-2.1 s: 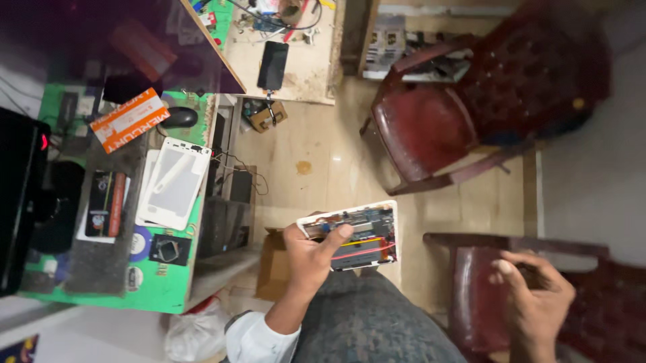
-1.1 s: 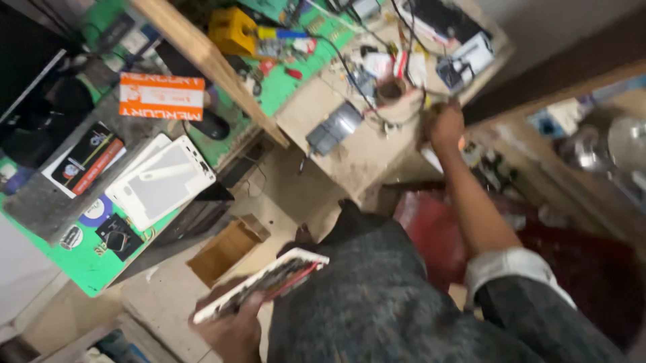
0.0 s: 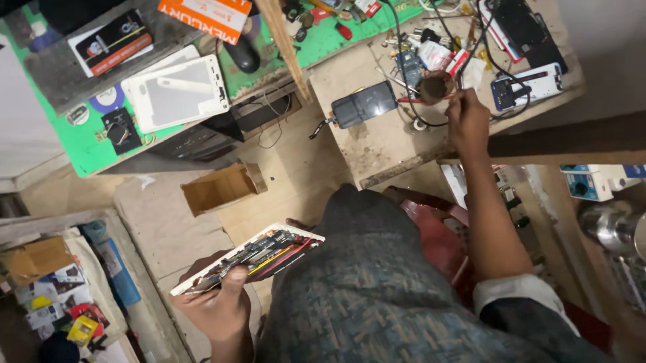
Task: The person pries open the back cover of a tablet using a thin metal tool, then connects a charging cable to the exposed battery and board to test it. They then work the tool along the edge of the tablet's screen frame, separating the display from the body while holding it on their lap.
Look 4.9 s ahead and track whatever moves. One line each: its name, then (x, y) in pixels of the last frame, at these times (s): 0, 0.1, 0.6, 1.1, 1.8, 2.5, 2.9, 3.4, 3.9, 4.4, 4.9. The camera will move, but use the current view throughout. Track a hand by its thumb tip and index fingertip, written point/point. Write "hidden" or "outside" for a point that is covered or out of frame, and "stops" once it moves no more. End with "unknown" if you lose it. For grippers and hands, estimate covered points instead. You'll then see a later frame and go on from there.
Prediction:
white tablet with exposed battery and board: (252, 259) (251, 262) (221, 274) outside outside outside outside outside outside outside outside
left hand: (240, 267)/(230, 257) (241, 269)/(232, 260) (210, 282)/(205, 275) outside outside outside outside outside outside outside outside
right hand: (455, 93)/(453, 96) (446, 84)/(446, 85) (304, 172)/(303, 164) (117, 289)/(109, 282) (49, 328)/(41, 324) outside outside outside outside outside outside

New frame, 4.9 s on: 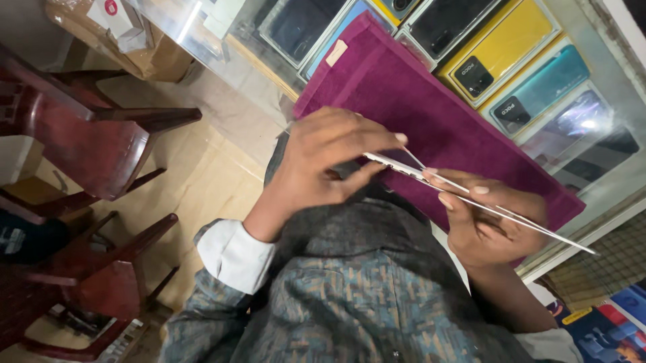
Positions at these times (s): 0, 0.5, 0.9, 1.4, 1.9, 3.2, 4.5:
white tablet with exposed battery and board: (392, 163) (378, 156) stops
long metal tweezers: (510, 215) (503, 225) (514, 242) (500, 234) (492, 241) (486, 246) (487, 245)
left hand: (383, 166)/(398, 141) (396, 193)/(398, 170) (398, 191)/(398, 171) (399, 191)/(398, 172) (397, 189)/(400, 173) stops
right hand: (448, 191)/(485, 187) (442, 199)/(474, 190) (435, 209)/(462, 198) (434, 203)/(462, 200) (430, 203)/(459, 206) (429, 201)/(447, 212) (428, 197)/(446, 212)

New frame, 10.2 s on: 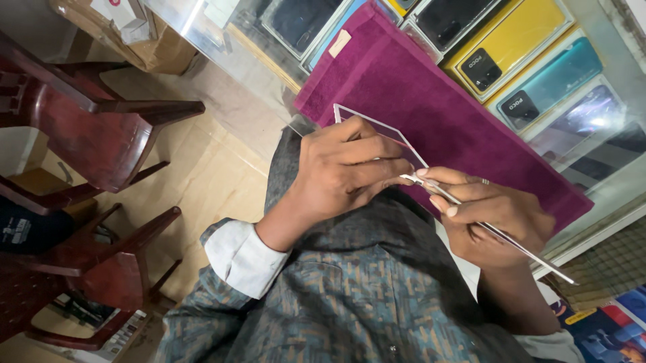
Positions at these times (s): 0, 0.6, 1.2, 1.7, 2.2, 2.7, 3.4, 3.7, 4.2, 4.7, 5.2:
white tablet with exposed battery and board: (382, 147) (381, 149) (382, 149) (382, 148) (382, 149) (379, 150) (377, 151) (391, 125) (417, 143) (423, 70) (405, 23)
long metal tweezers: (497, 232) (501, 233) (485, 246) (492, 243) (497, 238) (493, 238) (560, 182) (561, 168) (547, 100) outside hidden
left hand: (407, 179)/(409, 166) (401, 185)/(406, 172) (399, 183)/(405, 171) (406, 183)/(408, 167) (405, 183)/(410, 169) (402, 180)/(406, 166) (375, 159)/(375, 132) (388, 132)/(376, 116) (379, 124)/(390, 118) (356, 82)/(382, 72) (353, 55)/(384, 46)
right hand: (434, 184)/(458, 201) (436, 198)/(457, 208) (421, 200)/(448, 217) (427, 194)/(453, 212) (427, 192)/(453, 210) (425, 191)/(452, 206) (532, 167)/(530, 161) (580, 161)/(529, 170) (525, 162)/(492, 146) (463, 33)/outside outside

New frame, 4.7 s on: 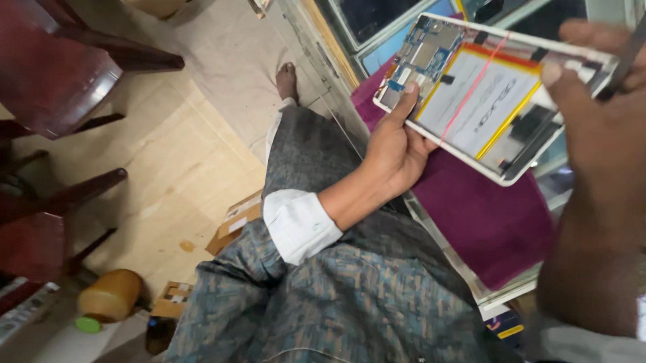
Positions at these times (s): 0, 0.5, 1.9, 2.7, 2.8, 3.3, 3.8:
white tablet with exposed battery and board: (489, 97) (483, 48) (484, 257) (474, 198) (471, 193) (456, 192) (454, 195)
long metal tweezers: (626, 61) hidden hidden (597, 283) (600, 283) (588, 285) (569, 298)
left hand: (409, 89)/(434, 85) (412, 62)/(444, 62) (496, 305)/(514, 286) (468, 231)/(478, 223) (465, 224)/(475, 216) (466, 224)/(473, 220) (470, 229)/(489, 224)
right hand: (553, 76)/(577, 43) outside (472, 231)/(481, 208) outside/(581, 268) (600, 284)/(566, 259) (525, 255)/(551, 244) (495, 263)/(530, 246)

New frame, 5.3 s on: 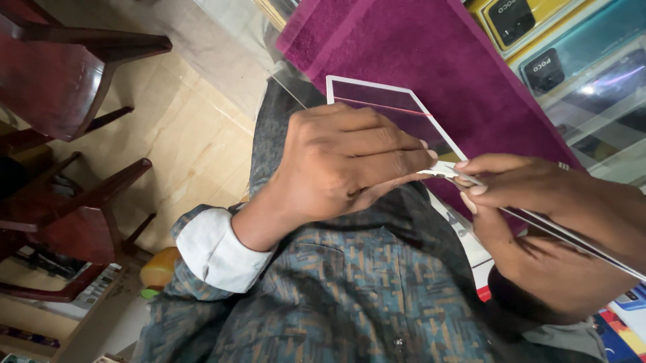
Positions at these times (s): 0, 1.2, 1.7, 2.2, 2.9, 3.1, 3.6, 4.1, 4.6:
long metal tweezers: (553, 228) (567, 248) (576, 231) (574, 229) (562, 238) (561, 234) (565, 237) (583, 215) (578, 234)
left hand: (423, 171)/(432, 158) (436, 162)/(441, 148) (442, 160)/(447, 141) (439, 159)/(443, 144) (428, 163)/(431, 147) (428, 162)/(431, 146) (431, 160)/(436, 141) (433, 162)/(437, 146) (430, 162)/(441, 149)
right hand: (475, 208)/(486, 189) (462, 175)/(485, 182) (468, 178)/(493, 174) (459, 176)/(487, 173) (455, 177)/(472, 180) (460, 173)/(475, 180) (458, 172)/(481, 175) (468, 167)/(491, 167) (471, 170)/(491, 172)

